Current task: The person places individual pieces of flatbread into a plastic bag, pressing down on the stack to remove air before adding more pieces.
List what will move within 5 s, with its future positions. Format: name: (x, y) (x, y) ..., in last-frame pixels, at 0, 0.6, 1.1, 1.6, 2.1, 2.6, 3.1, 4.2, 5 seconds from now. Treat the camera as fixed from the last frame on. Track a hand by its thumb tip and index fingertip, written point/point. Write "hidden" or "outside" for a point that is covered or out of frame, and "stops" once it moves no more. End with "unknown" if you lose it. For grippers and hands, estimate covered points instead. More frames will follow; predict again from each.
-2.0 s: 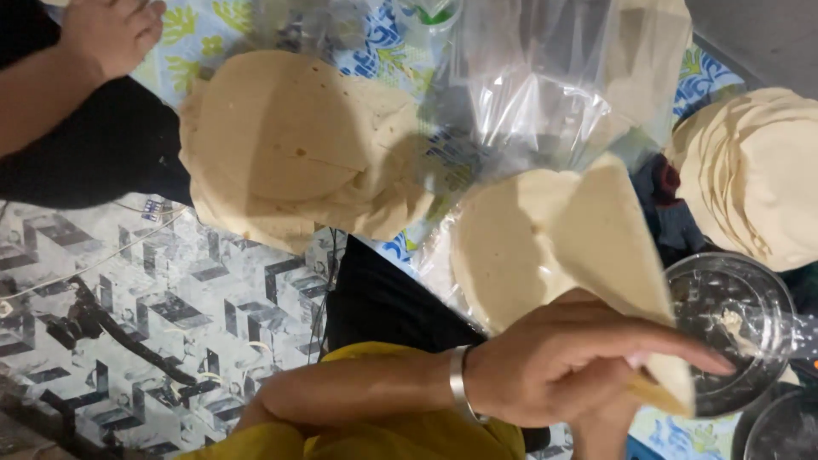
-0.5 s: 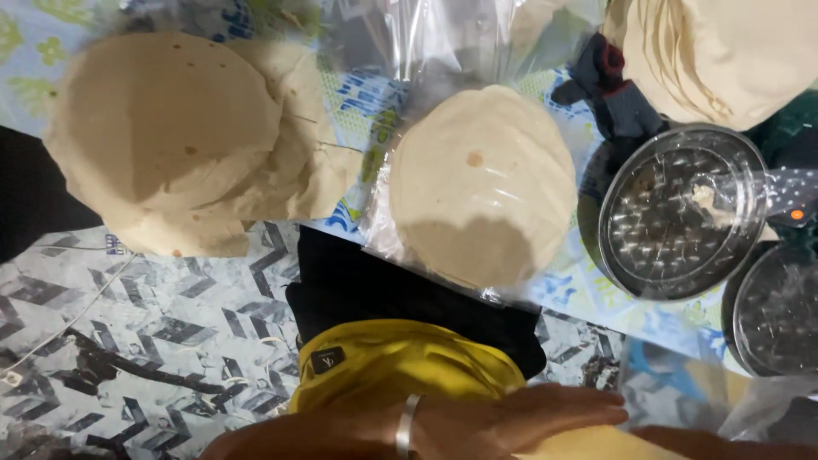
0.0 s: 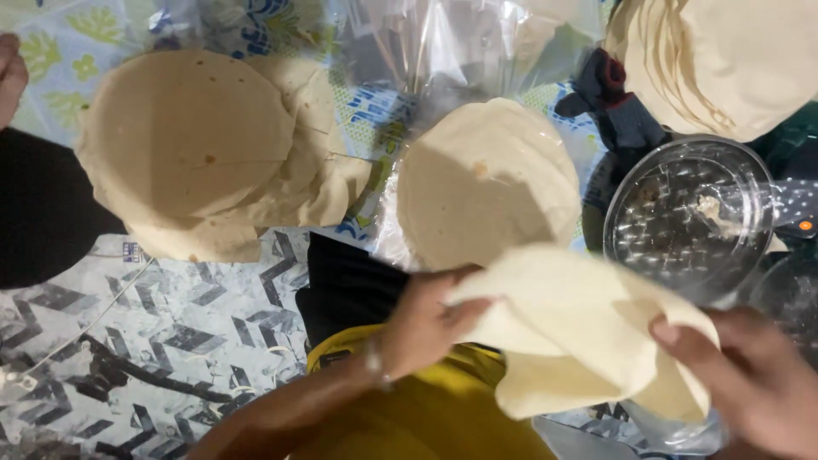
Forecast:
pale round flatbread: (588, 335) (488, 191) stops
clear plastic sheet: (671, 431) (584, 269) (585, 278) (587, 290) (505, 253) (490, 220) (488, 212) (493, 203) (493, 203)
flatbread with brown scorch spots: (189, 134) (189, 134) (189, 134) (189, 134) (189, 134) (189, 134) (189, 134) (189, 134) (179, 161)
left hand: (494, 301)/(504, 284) (417, 180)/(409, 139) (499, 237)/(501, 182) (577, 323)/(574, 278) (481, 222)/(468, 189) (440, 172)/(414, 122) (417, 180)/(407, 134) (260, 157)/(210, 129) (193, 117)/(173, 118)
right hand: (672, 323)/(648, 315) (565, 197)/(571, 203) (530, 218)/(563, 174) (638, 227)/(622, 197) (586, 238)/(572, 224) (581, 158)/(572, 165) (578, 148)/(577, 154) (547, 198)/(567, 144) (559, 202)/(564, 166)

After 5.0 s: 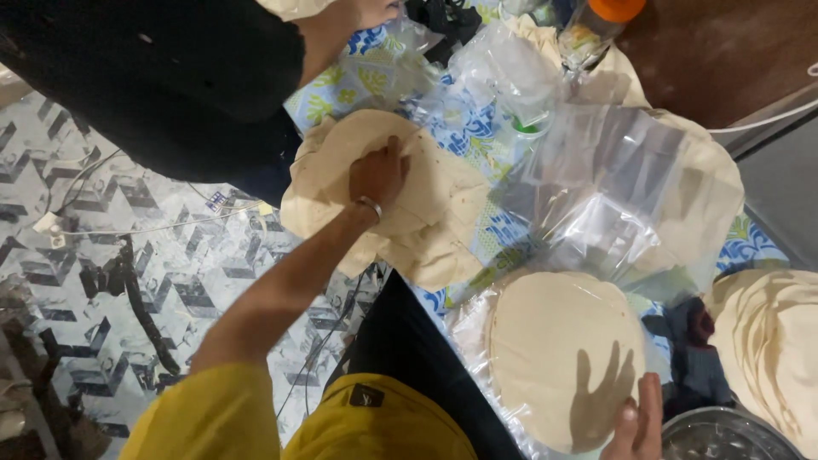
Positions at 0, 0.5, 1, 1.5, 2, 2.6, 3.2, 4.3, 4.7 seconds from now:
flatbread with brown scorch spots: (373, 172) (533, 248) (517, 389) (579, 405) (564, 405) (562, 403) (546, 436) (586, 427) (591, 399)
left hand: (406, 155)/(393, 147) (523, 224)/(519, 216) (558, 352)/(563, 334) outside/(585, 410) (543, 403)/(534, 389) (544, 392)/(548, 376) (529, 375)/(558, 366) (557, 363)/(562, 341) (582, 322)/(570, 316)
right hand: (631, 409)/(648, 383) (630, 423)/(647, 402) (532, 421)/(544, 398) (557, 442)/(585, 410) (581, 448)/(592, 432) (565, 433)/(583, 439) (588, 441)/(593, 425) outside (683, 443)/(662, 443)

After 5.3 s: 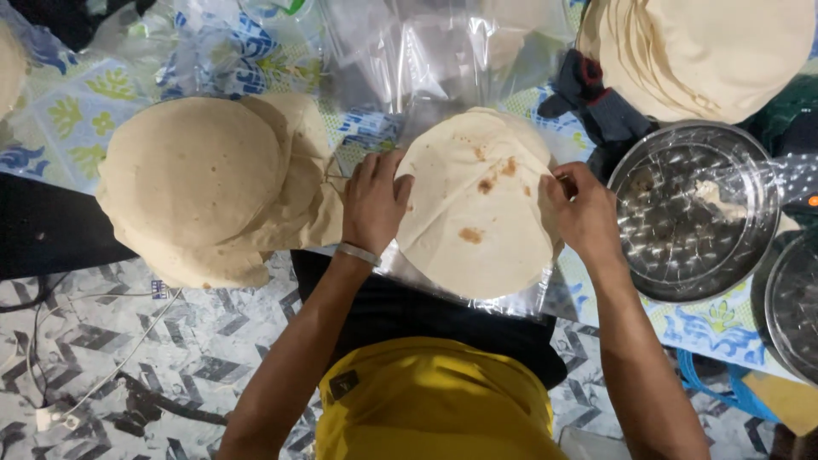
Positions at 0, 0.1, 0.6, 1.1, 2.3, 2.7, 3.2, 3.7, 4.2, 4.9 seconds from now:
flatbread with brown scorch spots: (477, 204) (483, 206) (475, 209) (472, 210) (478, 214) (473, 222) (478, 237) (477, 244) (474, 216) (474, 216)
left hand: (409, 179)/(400, 153) (435, 176)/(432, 153) (497, 171)/(503, 148) (489, 166)/(501, 154) (494, 182)/(504, 171) (491, 193)/(510, 166) (499, 169)/(495, 161) (491, 160)/(498, 130) (472, 186)/(450, 136) (401, 102)/(390, 86)
right hand: (548, 177)/(559, 174) (551, 169)/(556, 162) (525, 205)/(514, 188) (508, 179)/(516, 170) (513, 194)/(517, 182) (520, 203)/(524, 187) (530, 187)/(541, 176) (531, 198)/(544, 191) (477, 189)/(499, 139) (581, 205)/(576, 177)

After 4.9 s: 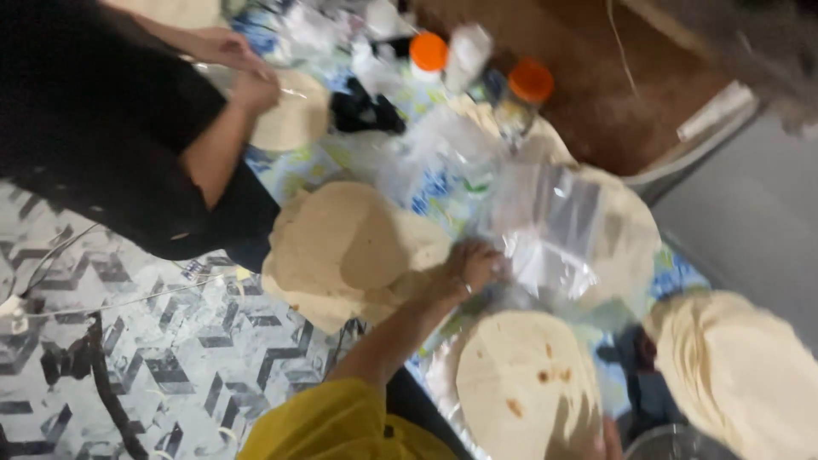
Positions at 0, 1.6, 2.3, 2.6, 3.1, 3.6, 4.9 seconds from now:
clear plastic sheet: (534, 249) (533, 254) (487, 285) (499, 371) (500, 383) outside (508, 392)
clear plastic sheet: hidden hidden hidden hidden hidden outside (578, 459)
left hand: (500, 273)/(500, 259) (533, 267)/(536, 275) (420, 301)/(419, 307) (474, 336)/(471, 338) (501, 357)/(507, 370) (551, 447)/outside (518, 416)/(548, 375)
right hand: (602, 439)/(606, 413) (531, 335)/(567, 309) (525, 277)/(533, 267) (543, 364)/(538, 361) outside outside (588, 423)/(612, 406)

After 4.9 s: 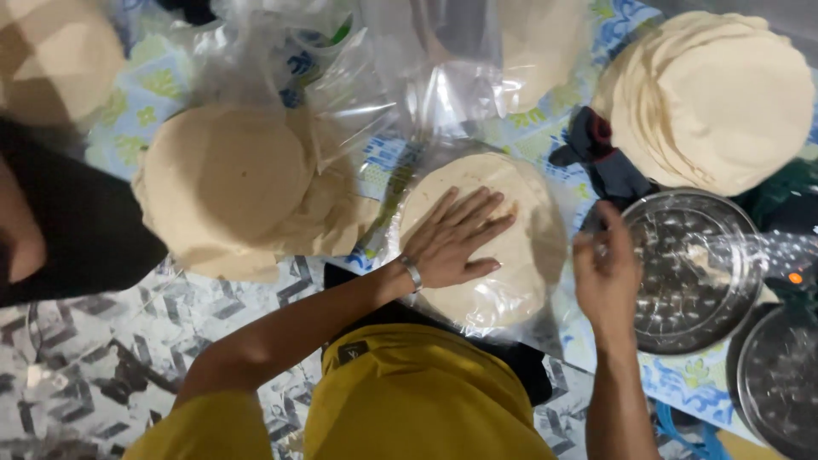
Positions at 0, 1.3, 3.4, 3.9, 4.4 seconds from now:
clear plastic sheet: (569, 275) (538, 316) (547, 312) (585, 264) (587, 412)
pale round flatbread: (227, 175) (227, 175) hidden (520, 290) (507, 324)
left hand: (497, 265)/(511, 212) (263, 228)/(258, 200) unknown
right hand: (567, 238)/(589, 208) (501, 265)/(511, 216) (519, 254)/(523, 218) (577, 260)/(563, 219) (606, 336)/(592, 328)

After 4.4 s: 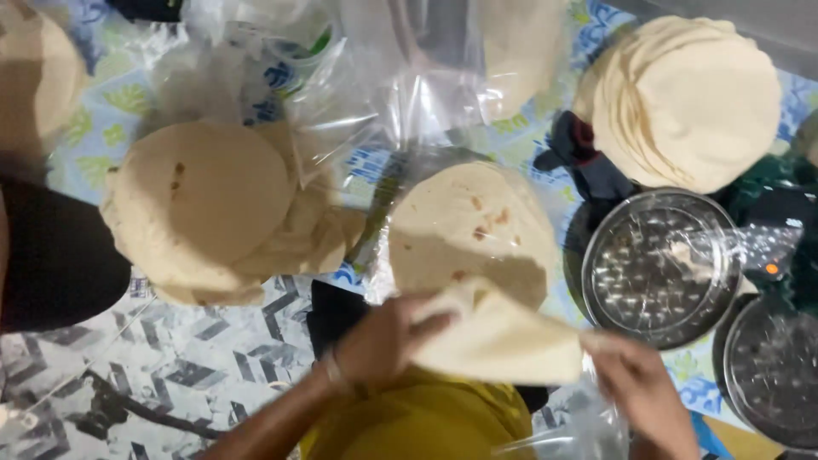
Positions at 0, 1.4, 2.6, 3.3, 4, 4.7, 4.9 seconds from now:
clear plastic sheet: (575, 422) (536, 298) (471, 260) stops
pale round flatbread: (496, 337) (474, 263) stops
left hand: (451, 316)/(457, 300) (494, 335)/(498, 316) (442, 161)/(442, 156) (475, 280)/(481, 229) (292, 234)/(271, 204) (290, 219)/(272, 209) (289, 213)/(274, 203)
right hand: (592, 345)/(578, 337) (595, 257)/(582, 245) (552, 269)/(550, 270) (509, 280)/(542, 246) (531, 297)/(548, 254) (526, 305)/(537, 262) (531, 304)/(541, 263)

